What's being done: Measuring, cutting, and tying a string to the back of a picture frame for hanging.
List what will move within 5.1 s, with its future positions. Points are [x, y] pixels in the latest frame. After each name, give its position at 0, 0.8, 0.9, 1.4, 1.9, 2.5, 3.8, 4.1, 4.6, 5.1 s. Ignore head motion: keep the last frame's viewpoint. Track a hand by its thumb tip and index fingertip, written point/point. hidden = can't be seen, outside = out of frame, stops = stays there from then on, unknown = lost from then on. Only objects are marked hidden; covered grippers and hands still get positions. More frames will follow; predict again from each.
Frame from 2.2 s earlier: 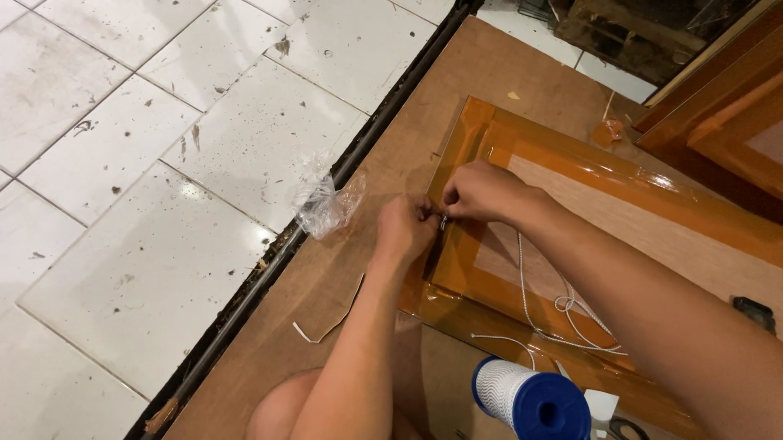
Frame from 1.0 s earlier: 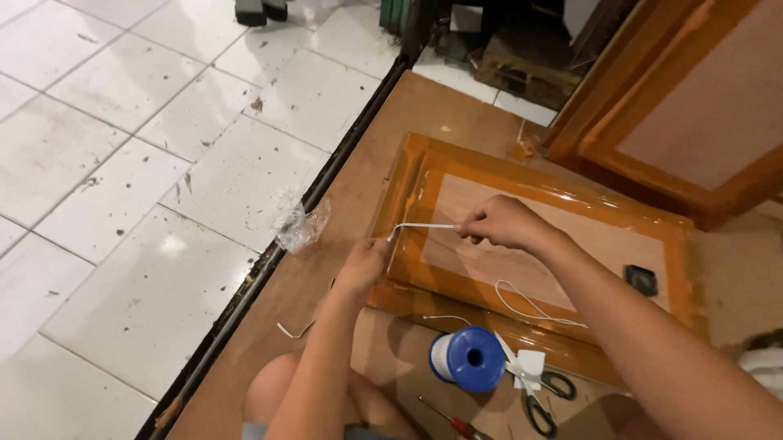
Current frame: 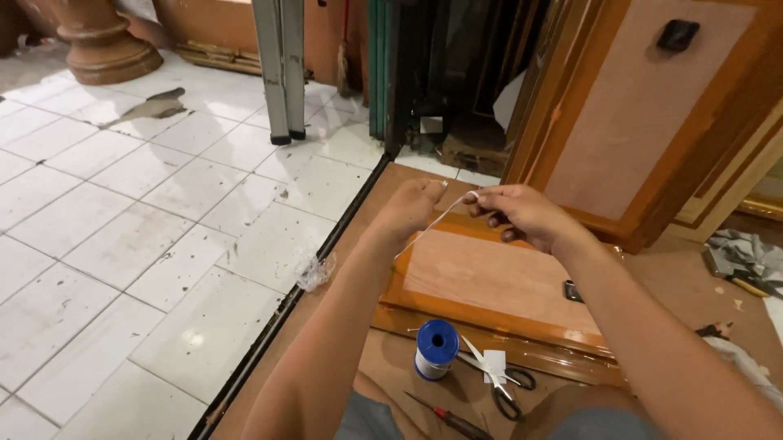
white string: [438, 220] [394, 278] [393, 278] [387, 278] [404, 212] [408, 231] [374, 206] [344, 291] [320, 310] [321, 317]
left hand: [434, 195]/[436, 205] [359, 244]/[361, 251] [352, 253]/[349, 261] [347, 236]/[351, 246] [392, 170]/[398, 184] [413, 181]/[413, 188] [246, 223]/[254, 227] [268, 293]/[270, 297] [376, 274]/[377, 268] [377, 264]/[379, 275]
right hand: [477, 200]/[469, 201] [423, 264]/[422, 266] [404, 258]/[404, 259] [376, 251]/[380, 253] [445, 152]/[442, 153] [422, 192]/[415, 177] [514, 162]/[513, 165] [436, 207]/[438, 209] [390, 244]/[390, 241] [385, 254]/[388, 253]

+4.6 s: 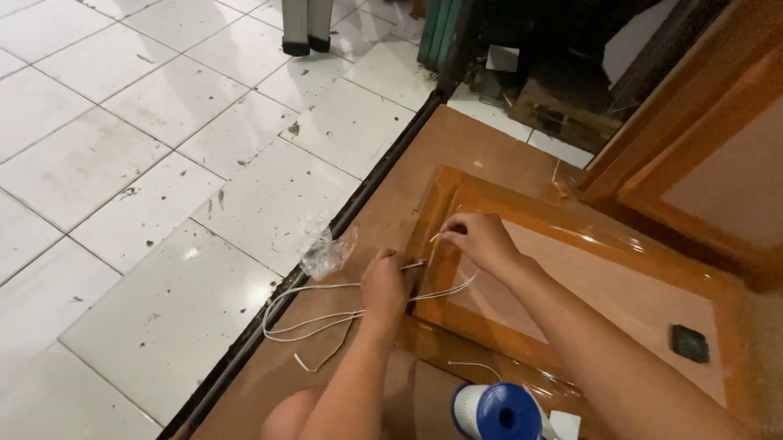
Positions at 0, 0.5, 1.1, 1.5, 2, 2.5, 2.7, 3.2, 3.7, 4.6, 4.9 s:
left hand: [412, 273]/[412, 263] [411, 255]/[410, 266] [416, 256]/[416, 261] stops
right hand: [441, 239]/[441, 233] [426, 245]/[430, 243] [426, 252]/[432, 247] [424, 253]/[432, 250] [421, 249]/[428, 249] [424, 259]/[431, 253] [426, 259]/[432, 249] [424, 258]/[426, 256] [426, 254]/[424, 252] [425, 252]/[420, 249] [432, 253]/[426, 252]

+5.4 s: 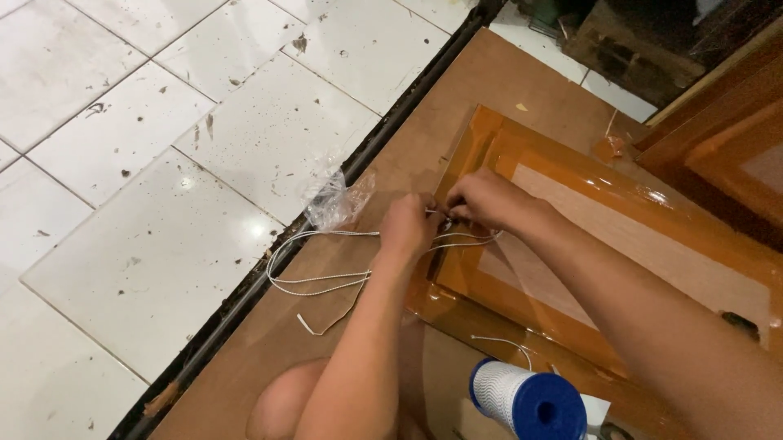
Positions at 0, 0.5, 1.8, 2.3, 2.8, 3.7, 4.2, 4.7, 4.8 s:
white string: [333, 276] [333, 277] [654, 124] outside outside [557, 288] [587, 303] [571, 297] [570, 295]
left hand: [440, 218]/[437, 212] [429, 220]/[435, 219] [477, 199]/[477, 213] outside/[429, 35] outside/[537, 32] [775, 388]/[764, 388] [762, 389]/[747, 379] [780, 387]/[765, 373] [775, 387]/[762, 376]
right hand: [454, 219]/[446, 217] [456, 216]/[444, 207] outside outside outside outside/[781, 412] outside/[781, 409] outside/[759, 413] outside/[756, 409]

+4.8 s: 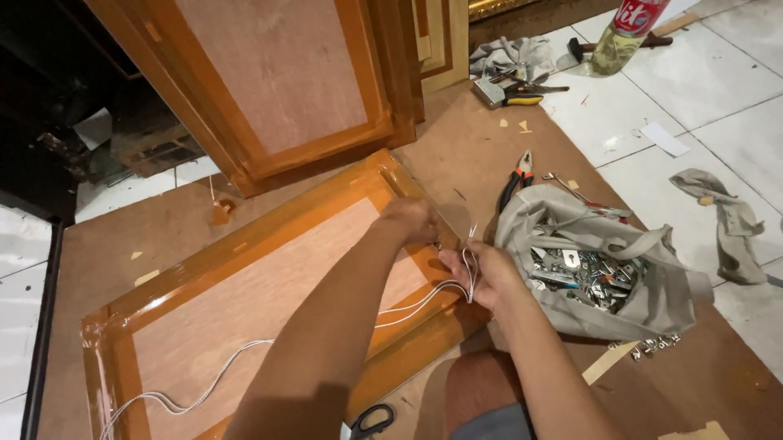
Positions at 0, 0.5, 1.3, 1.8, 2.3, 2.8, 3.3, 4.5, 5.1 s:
left hand: [437, 235]/[435, 231] [436, 246]/[436, 247] [448, 236]/[437, 215] [431, 240]/[427, 228] [427, 241]/[427, 234] [436, 237]/[430, 229] stops
right hand: [469, 241]/[455, 252] [466, 240]/[458, 247] [474, 233]/[471, 240] [452, 251]/[457, 251] [449, 250]/[452, 253] [449, 247]/[450, 249] [444, 246]/[447, 239] stops

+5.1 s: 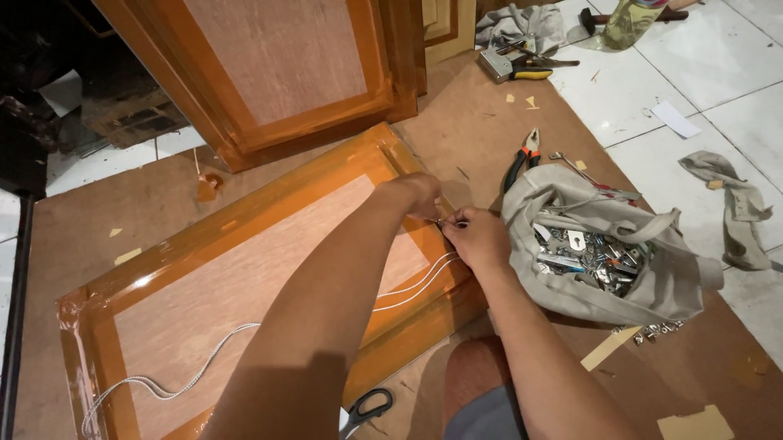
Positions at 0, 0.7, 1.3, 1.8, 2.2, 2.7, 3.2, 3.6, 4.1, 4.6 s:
white string: [251, 325] [260, 325] [250, 324] [251, 324] [260, 324] [238, 331] [371, 265] [391, 253] [405, 240] [394, 246]
left hand: [437, 219]/[432, 209] [444, 204]/[447, 201] [426, 212]/[441, 208] [427, 214]/[437, 197] [441, 211]/[450, 202] [449, 198]/[447, 193] [443, 152]/[449, 189] [453, 177]/[446, 185] [435, 225]/[435, 214] [430, 216]/[429, 213]
right hand: [443, 227]/[448, 223] [443, 225]/[447, 221] [442, 218]/[447, 215] [440, 226]/[443, 219] [440, 225]/[446, 220] [438, 214]/[444, 209] [528, 155]/[522, 148] [507, 175]/[515, 162] [450, 234]/[454, 228] [444, 242]/[451, 228]

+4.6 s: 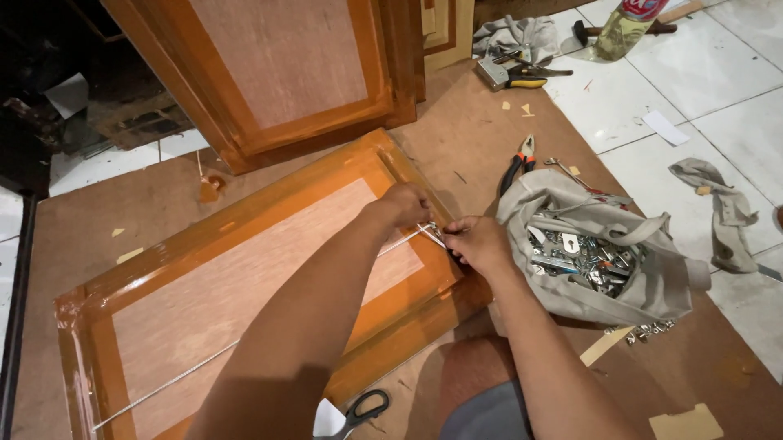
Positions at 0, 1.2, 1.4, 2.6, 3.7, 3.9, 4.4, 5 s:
white string: [394, 246] [397, 242] [397, 242] [395, 243] [398, 243] [398, 244] [398, 243] [271, 321]
left hand: [429, 217]/[428, 214] [430, 222]/[431, 219] [428, 221]/[429, 218] [426, 215]/[427, 214] [426, 217]/[428, 216] [428, 219]/[428, 219] [431, 215]/[429, 217] [443, 234]/[431, 220]
right hand: [444, 242]/[450, 229] [440, 231]/[444, 223] [442, 229]/[446, 222] [438, 225]/[437, 213] [441, 227]/[444, 227] [446, 228]/[448, 231] [443, 226]/[447, 227] [446, 228]/[451, 225]

